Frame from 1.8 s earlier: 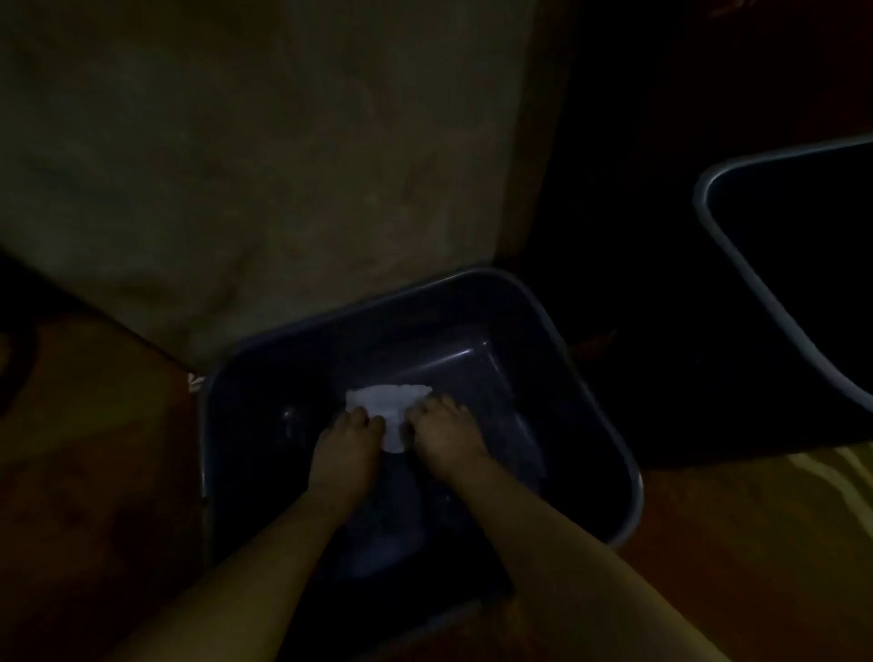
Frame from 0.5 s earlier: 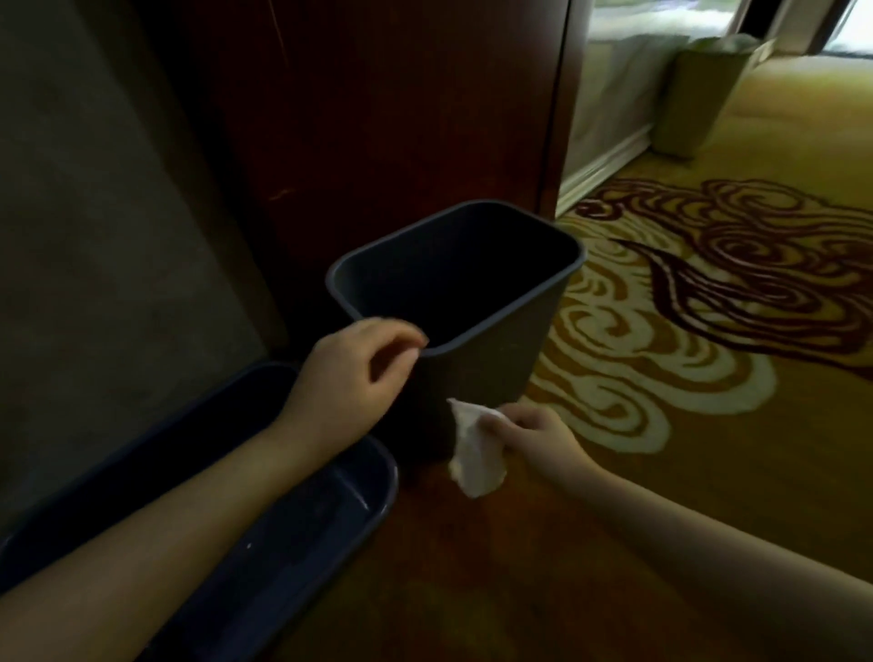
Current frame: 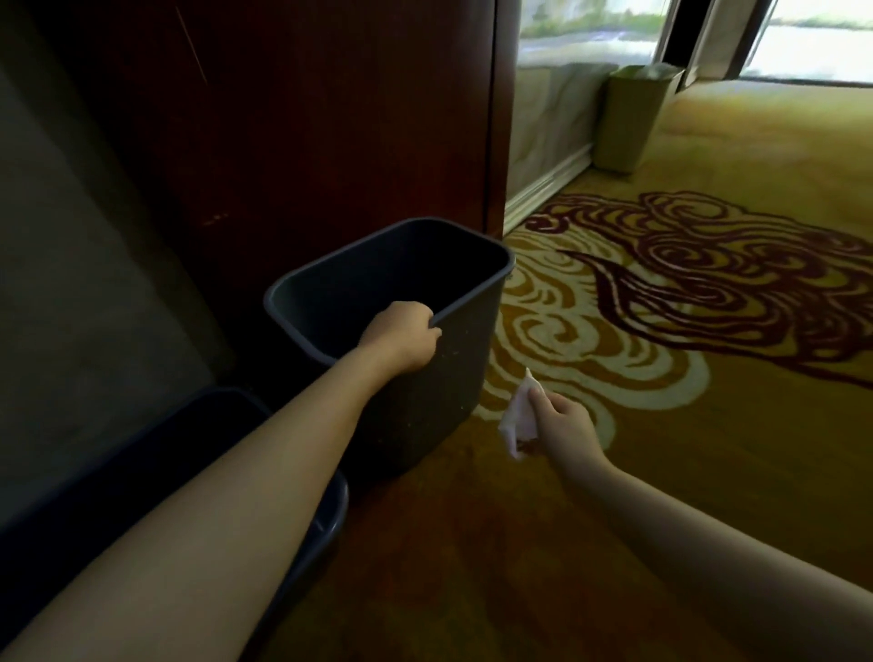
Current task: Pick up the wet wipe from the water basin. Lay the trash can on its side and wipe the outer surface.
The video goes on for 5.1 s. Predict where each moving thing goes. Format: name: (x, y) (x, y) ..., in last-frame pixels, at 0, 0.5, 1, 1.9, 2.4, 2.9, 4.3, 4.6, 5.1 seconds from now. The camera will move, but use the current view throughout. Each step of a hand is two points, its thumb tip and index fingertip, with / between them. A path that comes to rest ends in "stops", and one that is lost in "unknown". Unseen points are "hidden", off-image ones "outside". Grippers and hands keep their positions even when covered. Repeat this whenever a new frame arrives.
white wet wipe: (520, 418) (479, 291) (472, 368) (568, 383) (626, 455) (550, 381) (534, 368) (522, 411) (666, 427)
gray plastic trash can: (398, 344) (527, 371) (529, 440) (514, 447) (515, 449) (524, 449) (539, 464) (540, 468) (531, 471)
left hand: (439, 326)/(432, 333) (426, 312)/(430, 319) (441, 388)/(456, 395) (441, 384)/(446, 398) (439, 385)/(445, 392) (451, 380)/(451, 389) (443, 410)/(459, 442) (440, 398)/(455, 443) (443, 334)/(453, 353)
right hand: (532, 383)/(511, 403) (435, 326)/(455, 274) (450, 390)/(457, 345) (569, 382)/(557, 367) (614, 477)/(616, 441) (549, 387)/(548, 366) (547, 373)/(531, 366) (528, 421)/(516, 392) (668, 432)/(652, 426)

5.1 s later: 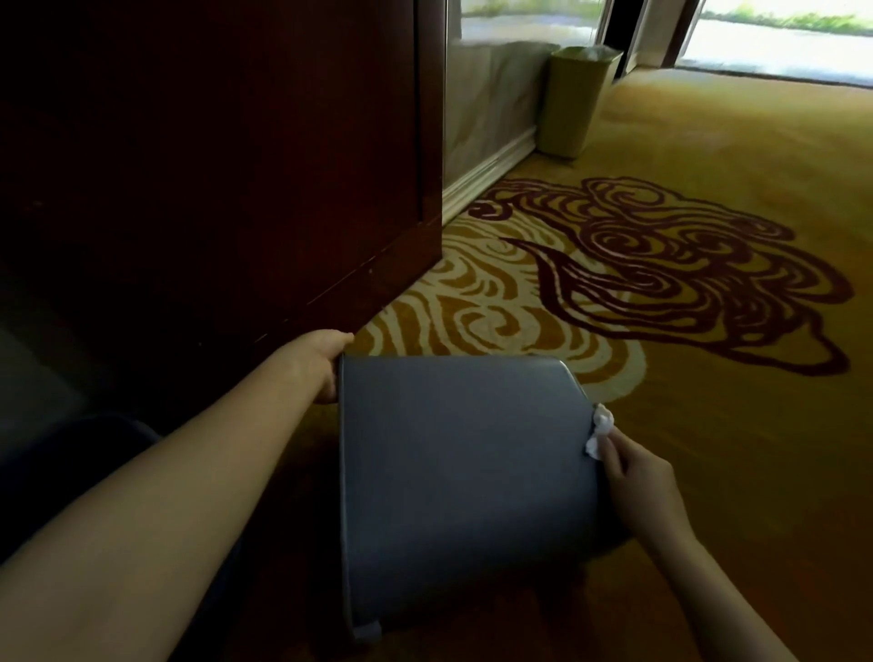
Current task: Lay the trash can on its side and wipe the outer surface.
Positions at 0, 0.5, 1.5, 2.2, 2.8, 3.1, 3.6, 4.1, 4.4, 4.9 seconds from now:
white wet wipe: (600, 431) (640, 436) (556, 380) (486, 343) (606, 397) (635, 415) (345, 425) (508, 426) (439, 395) (451, 384)
gray plastic trash can: (471, 478) (465, 409) (455, 451) (457, 453) (475, 473) (458, 462) (414, 433) (406, 445) stops
left hand: (360, 340)/(371, 362) (347, 295)/(376, 300) (324, 386)/(341, 382) (322, 389)/(339, 383) (355, 365)/(349, 372) (352, 354)/(357, 352) (313, 437)/(324, 419) (298, 452)/(317, 445) (293, 401)/(321, 409) (290, 388)/(320, 395)
right hand: (602, 438)/(587, 430) (651, 433)/(617, 446) (555, 395)/(555, 360) (493, 339)/(489, 354) (610, 413)/(606, 373) (646, 424)/(622, 430) (350, 440)/(342, 390) (516, 441)/(515, 400) (440, 412)/(439, 368) (449, 396)/(439, 367)

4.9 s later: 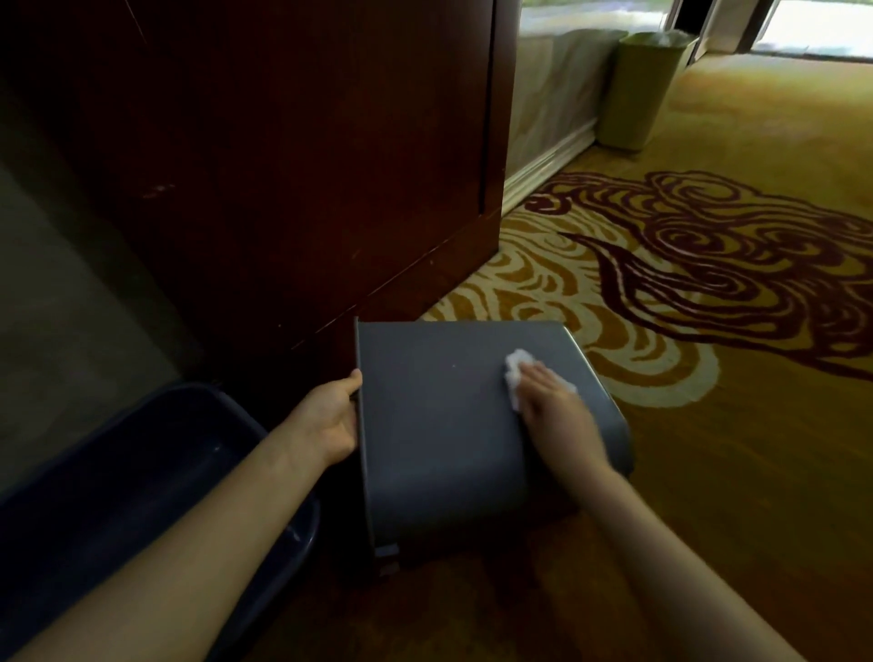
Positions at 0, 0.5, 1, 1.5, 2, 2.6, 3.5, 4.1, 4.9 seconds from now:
white wet wipe: (524, 377) (457, 348) (562, 347) (598, 379) (637, 418) (436, 340) (414, 329) (492, 367) (405, 335)
gray plastic trash can: (480, 434) (482, 433) (479, 431) (479, 441) (473, 384) (471, 412) (493, 414) (481, 430) (482, 433)
left hand: (366, 371)/(391, 380) (369, 371)/(391, 375) (357, 364)/(378, 384) (382, 314)/(389, 325) (356, 292)/(390, 293) (342, 365)/(374, 351) (351, 458)/(383, 413) (340, 342)/(363, 339) (346, 354)/(363, 337)
right hand: (521, 388)/(511, 359) (460, 342)/(453, 341) (563, 354)/(551, 348) (603, 372)/(582, 386) (645, 410)/(633, 394) (433, 376)/(428, 330) (422, 330)/(410, 321) (507, 398)/(481, 352) (413, 342)/(392, 318)

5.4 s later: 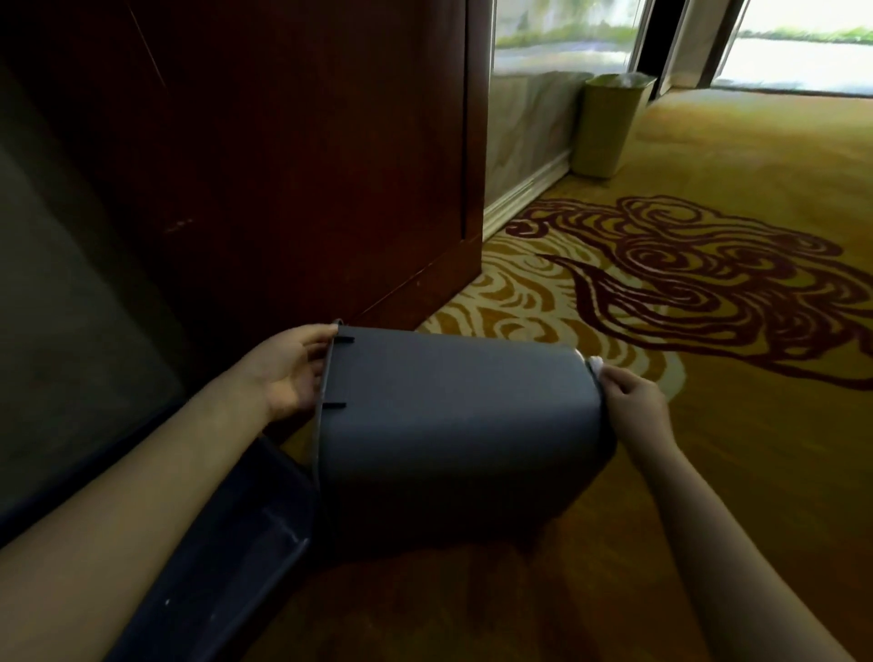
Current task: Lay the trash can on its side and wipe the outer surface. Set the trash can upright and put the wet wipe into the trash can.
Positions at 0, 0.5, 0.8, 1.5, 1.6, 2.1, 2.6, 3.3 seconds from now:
white wet wipe: (596, 366) (423, 365) (519, 416) (589, 448) (583, 443) (580, 455) (596, 352) (394, 325)
gray plastic trash can: (457, 434) (476, 387) (461, 396) (474, 414) (463, 417) (451, 408) (416, 355) (399, 381)
left hand: (346, 334)/(356, 345) (395, 267)/(414, 282) (379, 303)/(403, 316) (394, 368)/(414, 354) (428, 314)/(432, 340) (414, 316)/(398, 302) (390, 350)/(398, 344) (376, 312)/(375, 310)
right hand: (601, 373)/(592, 365) (446, 403)/(420, 359) (522, 461)/(503, 415) (601, 460)/(586, 436) (594, 457)/(582, 431) (589, 459)/(582, 440) (601, 319)/(594, 316) (400, 293)/(401, 292)

